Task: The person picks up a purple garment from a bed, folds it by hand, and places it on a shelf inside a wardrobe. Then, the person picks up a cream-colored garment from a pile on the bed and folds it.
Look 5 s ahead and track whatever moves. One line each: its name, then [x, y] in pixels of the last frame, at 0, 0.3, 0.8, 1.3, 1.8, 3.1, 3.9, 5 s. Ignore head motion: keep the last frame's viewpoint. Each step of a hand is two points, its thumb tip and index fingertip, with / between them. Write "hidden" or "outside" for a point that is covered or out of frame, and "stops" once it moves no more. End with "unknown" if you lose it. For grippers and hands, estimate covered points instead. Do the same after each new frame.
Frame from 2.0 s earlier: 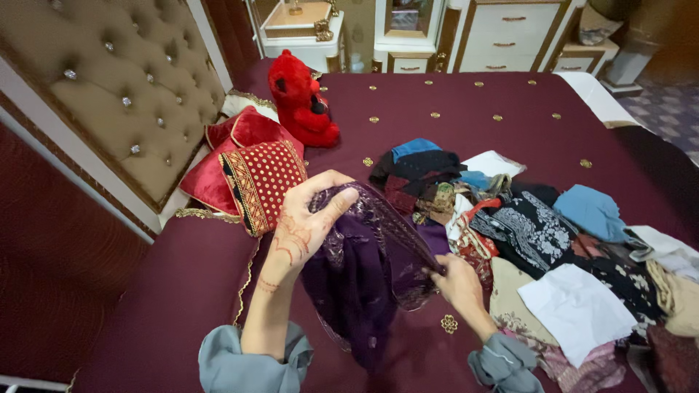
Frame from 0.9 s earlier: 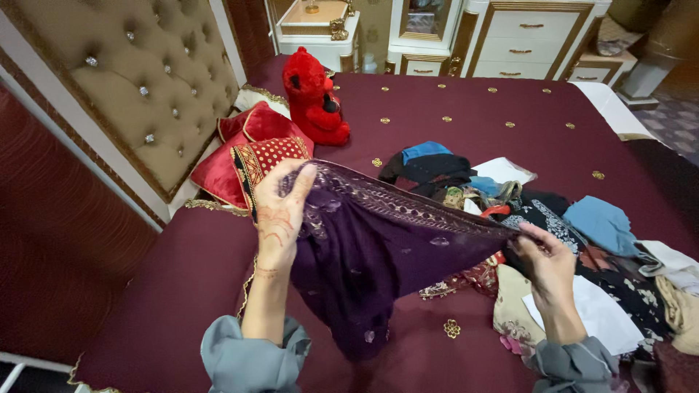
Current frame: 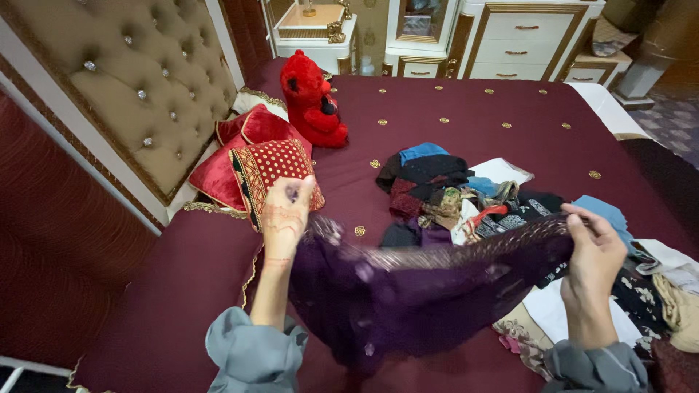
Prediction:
purple garment with embroidered border: [410, 297] [401, 318] [399, 307] [403, 324] [407, 310] [402, 305] [389, 308] [395, 264]
left hand: [314, 180]/[305, 187] [377, 198]/[377, 205] [414, 217]/[399, 221] [436, 236]/[421, 238] [424, 254]/[408, 243] [416, 248]/[413, 241] [427, 237]/[425, 222] [402, 181]/[410, 168]
right hand: [570, 218]/[566, 208] [459, 246]/[457, 221] [428, 255]/[423, 252] [415, 270]/[412, 246] [448, 251]/[441, 246] [435, 255]/[432, 243] [435, 249]/[437, 214] [433, 270]/[431, 250]

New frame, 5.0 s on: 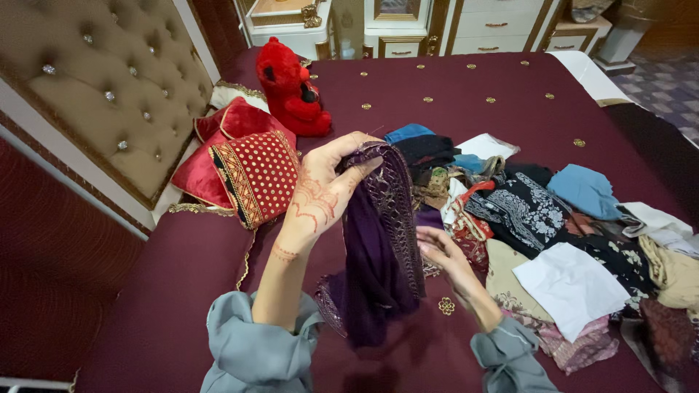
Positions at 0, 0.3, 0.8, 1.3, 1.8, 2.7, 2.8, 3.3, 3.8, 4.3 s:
purple garment with embroidered border: [378, 249] [378, 247] [363, 243] [354, 238] [352, 236] [380, 201] [382, 148] [389, 115] [400, 128] [402, 130]
left hand: [378, 164]/[385, 150] [382, 165]/[388, 151] [323, 153]/[326, 141] [296, 145]/[295, 134] [278, 143]/[279, 137] [305, 140]/[292, 93] [297, 102]/[289, 65] [246, 10]/outside [263, 13]/outside [235, 28]/outside
right hand: [421, 251]/[419, 231] [412, 279]/[403, 266] [423, 276]/[416, 265] [434, 271]/[428, 261] [446, 271]/[452, 240] [473, 150]/[470, 124] [489, 113]/[495, 72] [554, 18]/outside [562, 6]/outside outside

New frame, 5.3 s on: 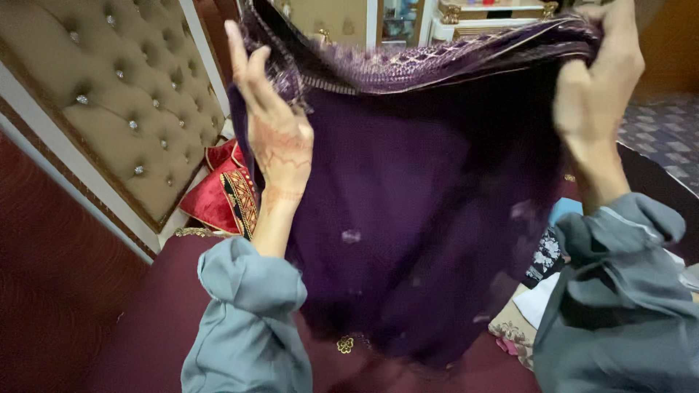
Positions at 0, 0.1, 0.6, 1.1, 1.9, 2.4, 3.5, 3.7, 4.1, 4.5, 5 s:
purple garment with embroidered border: [413, 191] [404, 199] [389, 242] [390, 275] [384, 286] [386, 265] [398, 185] [393, 166] [386, 163] [357, 146] [347, 120]
left hand: [279, 104]/[264, 54] [276, 114]/[264, 73] [260, 155]/[251, 148] [316, 186]/[310, 185] [407, 202]/[397, 179] [392, 178]/[396, 159] [331, 63]/[316, 38] [317, 39]/[293, 7] [319, 58]/[308, 41] [290, 30]/[285, 6] [293, 95]/[282, 62]
right hand: [586, 64]/[591, 28] [591, 71]/[588, 56] [547, 180]/[531, 167] [465, 202]/[468, 198] [412, 180]/[402, 180] [399, 233]/[393, 197] [497, 61]/[497, 22] [529, 68]/[546, 8] [479, 58]/[476, 18] [410, 37]/outside [422, 93]/[406, 49]

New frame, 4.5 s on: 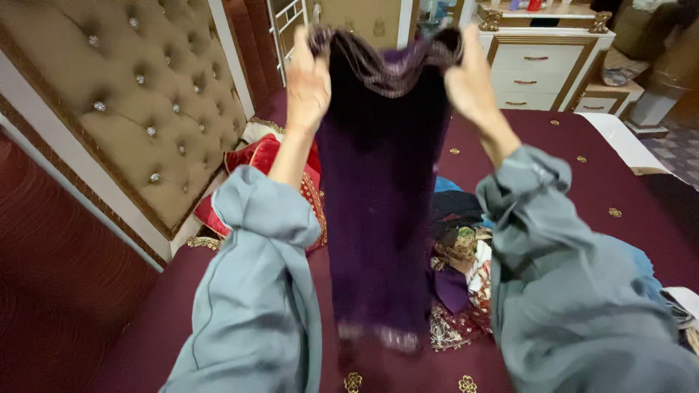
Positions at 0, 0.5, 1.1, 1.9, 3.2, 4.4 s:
purple garment with embroidered border: [382, 186] [375, 166] [374, 316] [375, 332] [371, 286] [371, 266]
left hand: [317, 55]/[314, 28] [315, 136]/[305, 99] [339, 360]/[334, 344] outside [339, 278]/[335, 273] [339, 233]/[335, 227]
right hand: [455, 68]/[451, 21] [465, 139]/[452, 88] [460, 361]/[445, 333] outside [406, 273]/[405, 267] [392, 228]/[394, 225]

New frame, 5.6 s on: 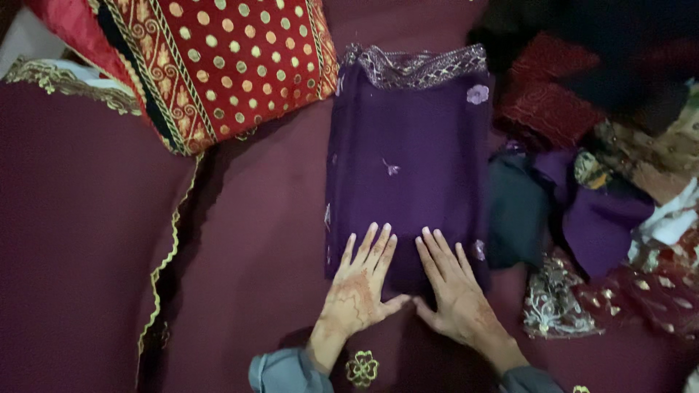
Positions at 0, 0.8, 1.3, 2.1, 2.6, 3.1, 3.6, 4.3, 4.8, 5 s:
purple garment with embroidered border: [407, 169] [401, 199] [381, 270] [379, 289] [378, 282] [378, 276] [379, 267] [363, 293] stops
small dark teal cloth: [516, 210] [516, 210] [516, 210] [516, 210] [516, 210] [516, 210] [516, 210] [516, 210] [497, 258] [571, 260]
left hand: [406, 294]/[389, 232] [359, 287]/[367, 264] [345, 361]/[348, 363] [309, 333]/[317, 312] [361, 347]/[365, 312] [362, 334]/[344, 286] [336, 331]/[358, 301] [430, 343]/[443, 296] [478, 284]/[483, 249] [542, 291]/[556, 250]
right hand: [416, 301]/[417, 236] [451, 317]/[423, 277] outside/[405, 357] [433, 361]/[429, 330] [370, 383]/[375, 333] [387, 341]/[404, 299] [416, 357]/[390, 312] [448, 347]/[462, 301] [485, 274]/[494, 256] [570, 293]/[578, 266]

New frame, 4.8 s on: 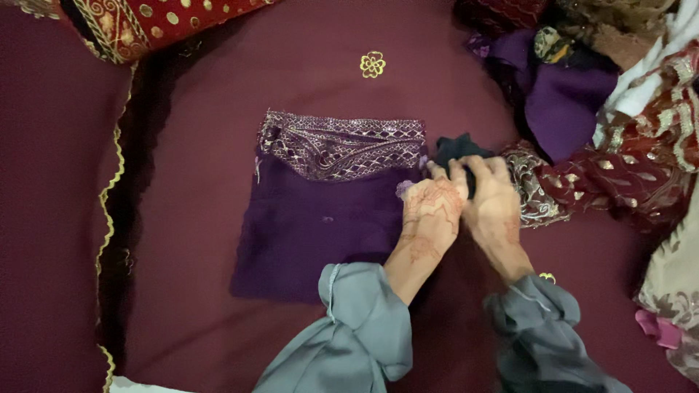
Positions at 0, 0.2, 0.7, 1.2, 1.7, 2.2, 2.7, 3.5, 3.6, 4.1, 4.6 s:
purple garment with embroidered border: [328, 207] [328, 207] [328, 207] [344, 212] [348, 212] [352, 213] [349, 212] [347, 208] [347, 208] [346, 206] [345, 203]
small dark teal cloth: [463, 158] [533, 139] [567, 168] [561, 176] stops
left hand: [447, 189]/[450, 153] [505, 178]/[517, 129] [509, 218]/[536, 172] [309, 161]/[311, 134] [298, 157]/[301, 138] [295, 148]/[297, 132] [274, 135]/[279, 116] [319, 195]/[318, 180] [324, 214]/[322, 198] [330, 243]/[319, 213] [315, 225]/[312, 214]
right hand: [453, 178]/[462, 159] [534, 178]/[540, 143] [551, 234]/[566, 186] [403, 165]/[409, 134] [397, 169]/[409, 151] [417, 149]/[413, 142] [420, 143]/[419, 131] [375, 210]/[378, 197] [362, 229]/[367, 212] [374, 238]/[375, 207] [381, 232]/[380, 219]

